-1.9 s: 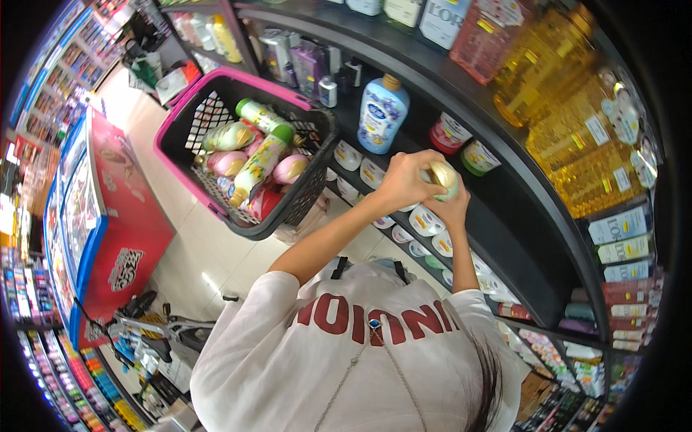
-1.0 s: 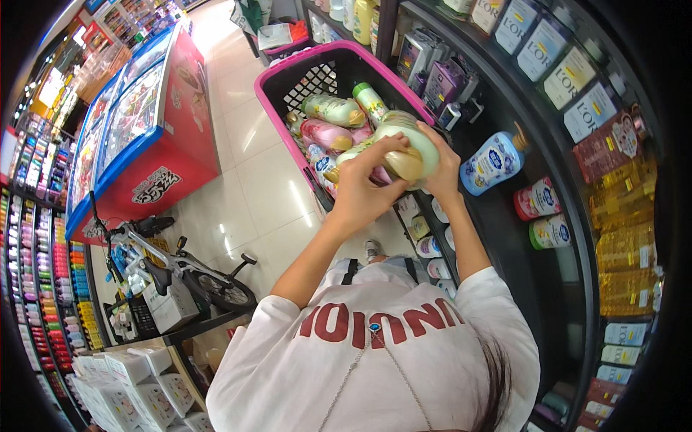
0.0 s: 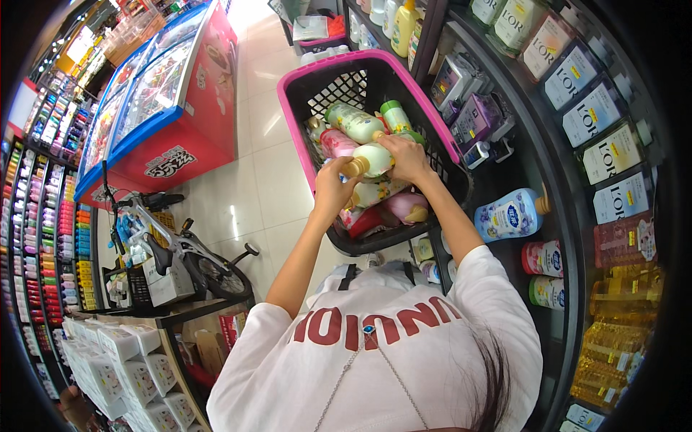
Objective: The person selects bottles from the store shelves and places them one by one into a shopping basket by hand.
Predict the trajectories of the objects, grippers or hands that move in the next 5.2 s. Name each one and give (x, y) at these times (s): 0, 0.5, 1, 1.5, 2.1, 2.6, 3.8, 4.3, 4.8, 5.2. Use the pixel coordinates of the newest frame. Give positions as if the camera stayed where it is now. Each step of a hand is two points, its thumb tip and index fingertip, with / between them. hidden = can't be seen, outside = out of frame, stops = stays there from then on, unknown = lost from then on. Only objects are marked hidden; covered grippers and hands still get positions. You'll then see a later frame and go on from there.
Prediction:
pale green floral pump bottle: (547, 293) (547, 293) (547, 293) (547, 293) (547, 293) (538, 294) (529, 337) (513, 322) (417, 237) (374, 154)
left hand: (359, 179)/(350, 159) (360, 178)/(351, 155) (375, 191)/(373, 166) (456, 287)/(476, 264) (523, 308)/(546, 277) (523, 309)/(544, 280) (511, 332)/(524, 319) (493, 327)/(507, 308) (411, 270)/(413, 241) (378, 194)/(367, 167)
right hand: (389, 169)/(379, 141) (396, 169)/(387, 140) (431, 214)/(432, 202) (476, 300)/(487, 291) (552, 297)/(561, 300) (544, 291)/(559, 293) (503, 317)/(531, 315) (475, 296)/(516, 279) (412, 228)/(443, 199) (379, 166)/(390, 127)

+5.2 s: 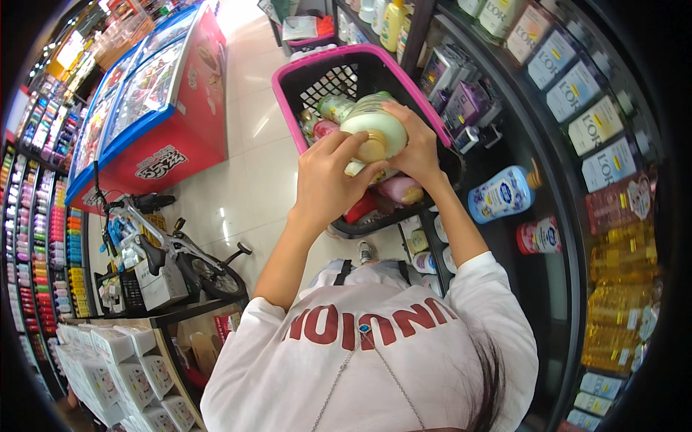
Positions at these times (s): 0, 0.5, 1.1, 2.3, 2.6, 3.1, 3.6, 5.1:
pale green floral pump bottle: (375, 127) (326, 115) (320, 126) (310, 117) stops
pink floral pump bottle: (538, 237) (538, 237) (538, 237) (538, 237) (538, 237) (538, 237) (533, 248) (489, 244)
left hand: (380, 166)/(368, 139) (334, 128)/(318, 119) (332, 146)/(319, 138) (438, 223)/(446, 207) (473, 268)/(490, 242) (504, 259)/(513, 231) (514, 266)/(532, 236) (486, 284)/(496, 259)
right hand: (377, 146)/(387, 107) (328, 130)/(325, 101) (337, 138)/(319, 117) (462, 239)/(468, 227) (514, 265)/(533, 265) (529, 239)/(544, 238) (517, 253)/(538, 249) (466, 242)/(498, 221)

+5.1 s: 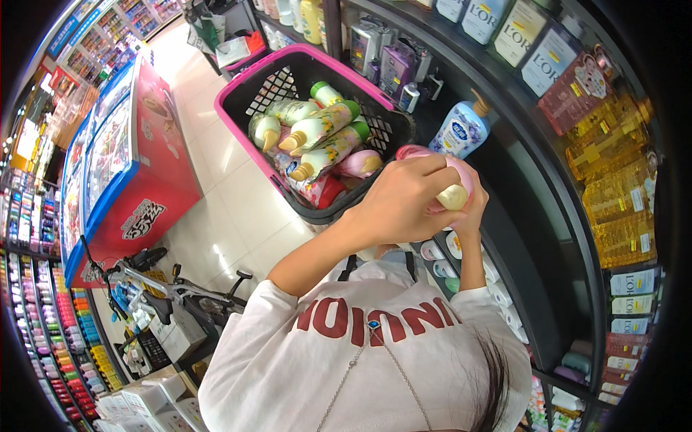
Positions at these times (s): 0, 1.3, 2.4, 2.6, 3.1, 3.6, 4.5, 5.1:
pink floral pump bottle: (446, 178) (292, 108) (279, 123) (282, 119) (275, 118) stops
blue floral pump bottle: (461, 131) (461, 131) (461, 131) (461, 131) (461, 131) (458, 136) (408, 86) (321, 81)
left hand: (456, 218)/(454, 188) (295, 113)/(278, 112) (273, 135)/(256, 134) (269, 134)/(254, 132) (360, 124)/(352, 97) (420, 153)/(419, 112) (401, 104)/(394, 64) (319, 91)/(302, 75)
right hand: (430, 189)/(454, 157) (299, 130)/(289, 100) (294, 139)/(284, 109) (337, 137)/(332, 120) (452, 170)/(473, 168) (446, 154)/(462, 141) (400, 124)/(414, 81) (328, 105)/(320, 74)

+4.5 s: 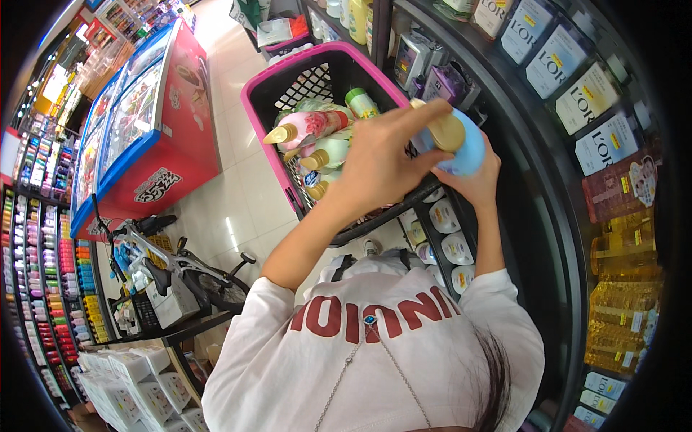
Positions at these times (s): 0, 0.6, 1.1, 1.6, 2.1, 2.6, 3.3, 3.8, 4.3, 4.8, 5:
blue floral pump bottle: (453, 141) (357, 96) (355, 105) stops
left hand: (440, 158)/(443, 111) (353, 108)/(338, 85) (351, 120)/(336, 104) (348, 139)/(335, 119) (329, 193)/(320, 174) (329, 196)/(323, 184) (331, 192)/(324, 179) (320, 215)/(308, 189) (316, 223)/(295, 202) (258, 224)/(258, 209) (242, 186)/(241, 171)
right hand: (433, 165)/(460, 122) (362, 120)/(359, 85) (366, 124)/(356, 93) (372, 123)/(361, 91) (391, 186)/(387, 168) (392, 210)/(393, 197) (391, 208)/(391, 199) (389, 230)/(385, 213) (384, 231)/(382, 216) (269, 181)/(273, 165) (264, 153)/(271, 136)

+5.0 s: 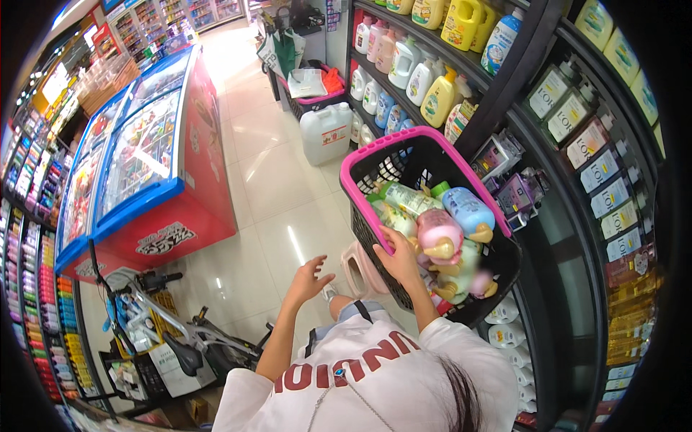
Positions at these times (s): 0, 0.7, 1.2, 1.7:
left hand: (334, 278)/(326, 258) (352, 182)/(361, 167) (339, 177)/(359, 179) (404, 130)/(422, 128)
right hand: (375, 248)/(380, 229) (370, 176)/(382, 177) (370, 178)/(383, 180) (422, 138)/(434, 140)

